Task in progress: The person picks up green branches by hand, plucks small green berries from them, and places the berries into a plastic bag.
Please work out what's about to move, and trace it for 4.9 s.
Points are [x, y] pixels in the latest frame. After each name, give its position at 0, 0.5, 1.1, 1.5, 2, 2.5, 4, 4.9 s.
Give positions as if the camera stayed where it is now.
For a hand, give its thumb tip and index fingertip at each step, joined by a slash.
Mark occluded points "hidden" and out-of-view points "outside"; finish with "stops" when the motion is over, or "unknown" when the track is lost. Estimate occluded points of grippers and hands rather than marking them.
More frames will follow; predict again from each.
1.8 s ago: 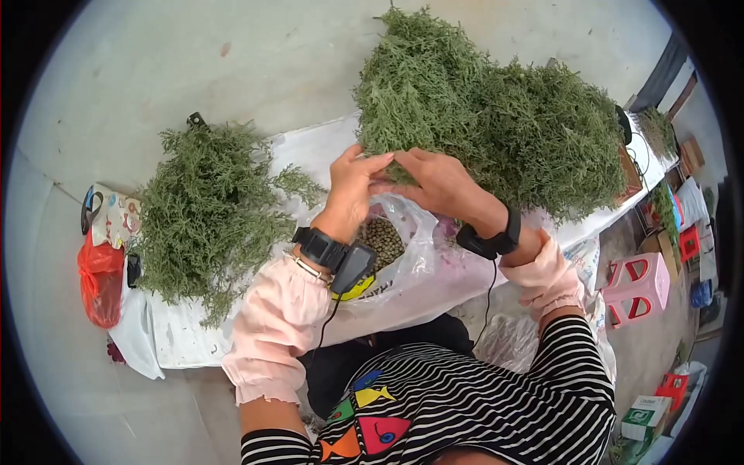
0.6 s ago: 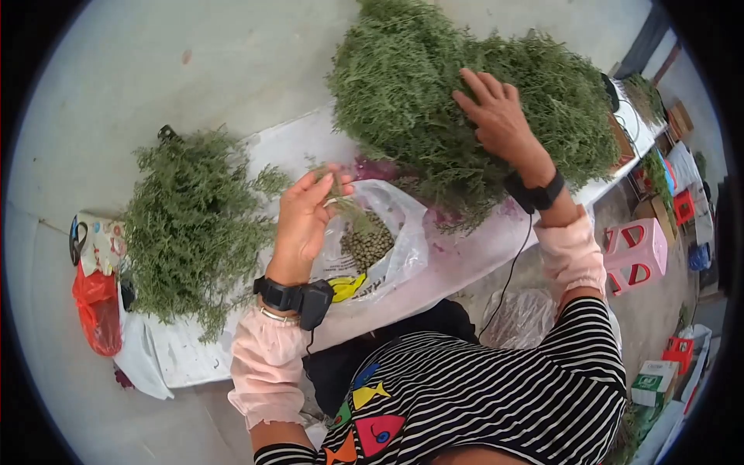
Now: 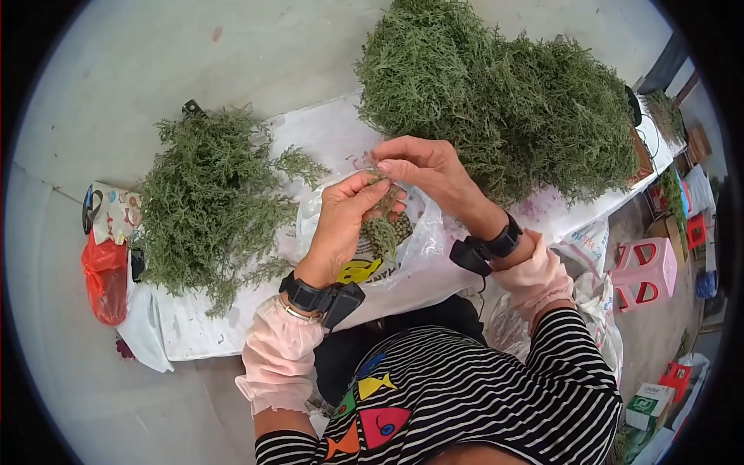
small green sprig: [381, 219] [543, 212] [575, 238] [490, 250] hidden hidden [389, 226] [377, 225]
left hand: [383, 181]/[395, 177] [311, 302]/[321, 295] [325, 431]/[328, 433] [342, 441]/[346, 443] [371, 462]/[375, 464] outside [363, 224]/[363, 210] [306, 172]/[310, 151]
right hand: [389, 167]/[380, 162] [554, 156]/[541, 152] [596, 201]/[578, 198] [493, 205]/[483, 202] [462, 183]/[459, 169] [461, 86]/[450, 75] [372, 206]/[371, 209] [364, 213]/[366, 214]

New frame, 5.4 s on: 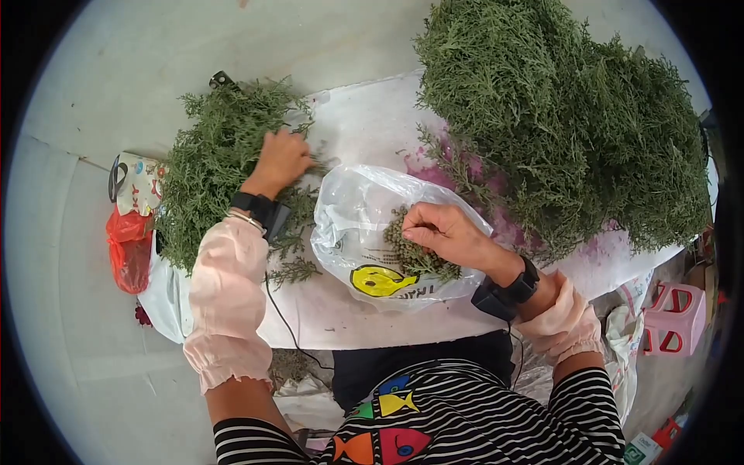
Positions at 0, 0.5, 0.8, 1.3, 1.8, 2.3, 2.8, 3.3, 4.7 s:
small green sprig: [423, 250] [423, 249] [416, 251] [391, 240] [416, 247] [428, 249] [426, 254] stops
small green sprig: [309, 166] [324, 159] stops
left hand: [311, 163]/[308, 157] [320, 154]/[315, 146] [406, 226]/[405, 210] [372, 204]/[377, 196] [396, 232]/[397, 219] [385, 221]/[389, 217] [375, 211]/[388, 206] [376, 212]/[388, 208] [379, 214]/[387, 212]
right hand: [409, 235]/[412, 235] [410, 231]/[411, 230] [410, 223]/[410, 223] [386, 208]/[382, 206] [414, 201]/[409, 202] [402, 220]/[403, 223] stops

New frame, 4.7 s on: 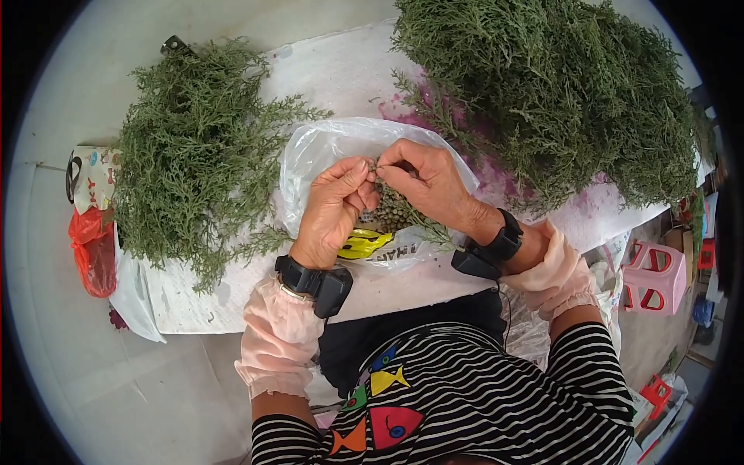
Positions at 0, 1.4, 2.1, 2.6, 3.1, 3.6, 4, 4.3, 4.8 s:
small green sprig: [415, 212] [411, 212] [402, 211] [406, 212] [406, 214] [407, 214] [401, 203] [405, 206] [407, 211]

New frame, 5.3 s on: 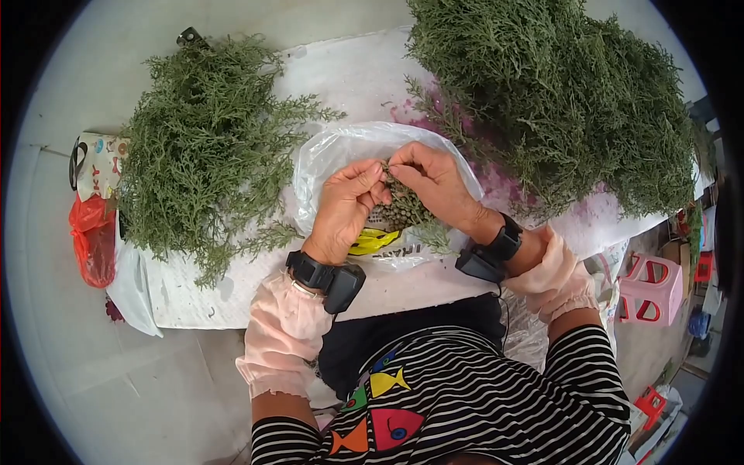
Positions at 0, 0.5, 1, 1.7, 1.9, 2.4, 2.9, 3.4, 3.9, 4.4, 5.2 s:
clear plastic bag of berries with yellow smiley: [386, 198] [386, 198] [386, 198] [386, 198] [386, 198] [386, 198] [386, 198] [386, 198] [386, 198] [392, 198] [340, 175]
small green sprig: [416, 212] [414, 211] [414, 216] [415, 214] [415, 214] [415, 217] [415, 208] [406, 195] hidden hidden hidden
small green sprig: [437, 108] [437, 108] [437, 108] [437, 108] [437, 108] [437, 108] [437, 108] [437, 108] [437, 108] [415, 105] [455, 105]
left hand: [372, 167]/[380, 166] [374, 165]/[382, 163] [373, 168]/[381, 166] [371, 164]/[379, 160] [373, 166]/[381, 163] [376, 168]/[383, 167] [373, 166]/[382, 158] [396, 191]/[400, 176] [177, 180]/[161, 166] [336, 169]/[319, 135] [330, 149]/[320, 116]
right hand: [397, 171]/[397, 170] [398, 170]/[398, 169] [399, 171]/[398, 170] [396, 169]/[396, 168] [396, 171]/[396, 171] [397, 171]/[398, 170] [400, 166]/[399, 164] [406, 133]/[397, 129] [454, 116]/[454, 99] [436, 118]/[428, 96] [461, 83]/[452, 67]

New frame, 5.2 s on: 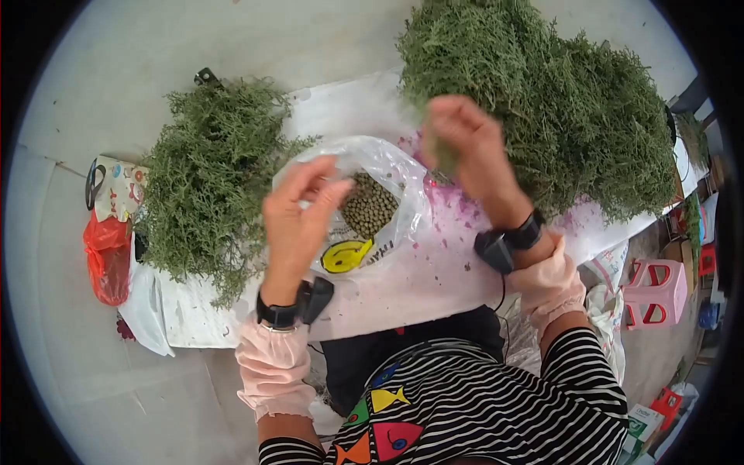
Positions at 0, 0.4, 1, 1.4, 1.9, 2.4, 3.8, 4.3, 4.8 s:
small green sprig: [436, 142] [378, 177] [356, 213] [378, 222] [370, 214] [381, 236] [413, 224] [408, 221] [402, 224]
left hand: [336, 184]/[328, 157] [361, 179]/[365, 168] [348, 186]/[356, 186] [374, 196]/[381, 192] [363, 192]/[372, 186] [378, 206]/[388, 199] [364, 210]/[363, 197] [357, 193]/[362, 190] [355, 192]/[364, 188]
right hand: [440, 123]/[432, 110] [391, 173]/[386, 166] [420, 170]/[419, 150] [400, 180]/[393, 156] [397, 161]/[396, 136] [372, 194]/[365, 179] [385, 194]/[383, 199] [385, 190]/[383, 193] [383, 194]/[381, 191]

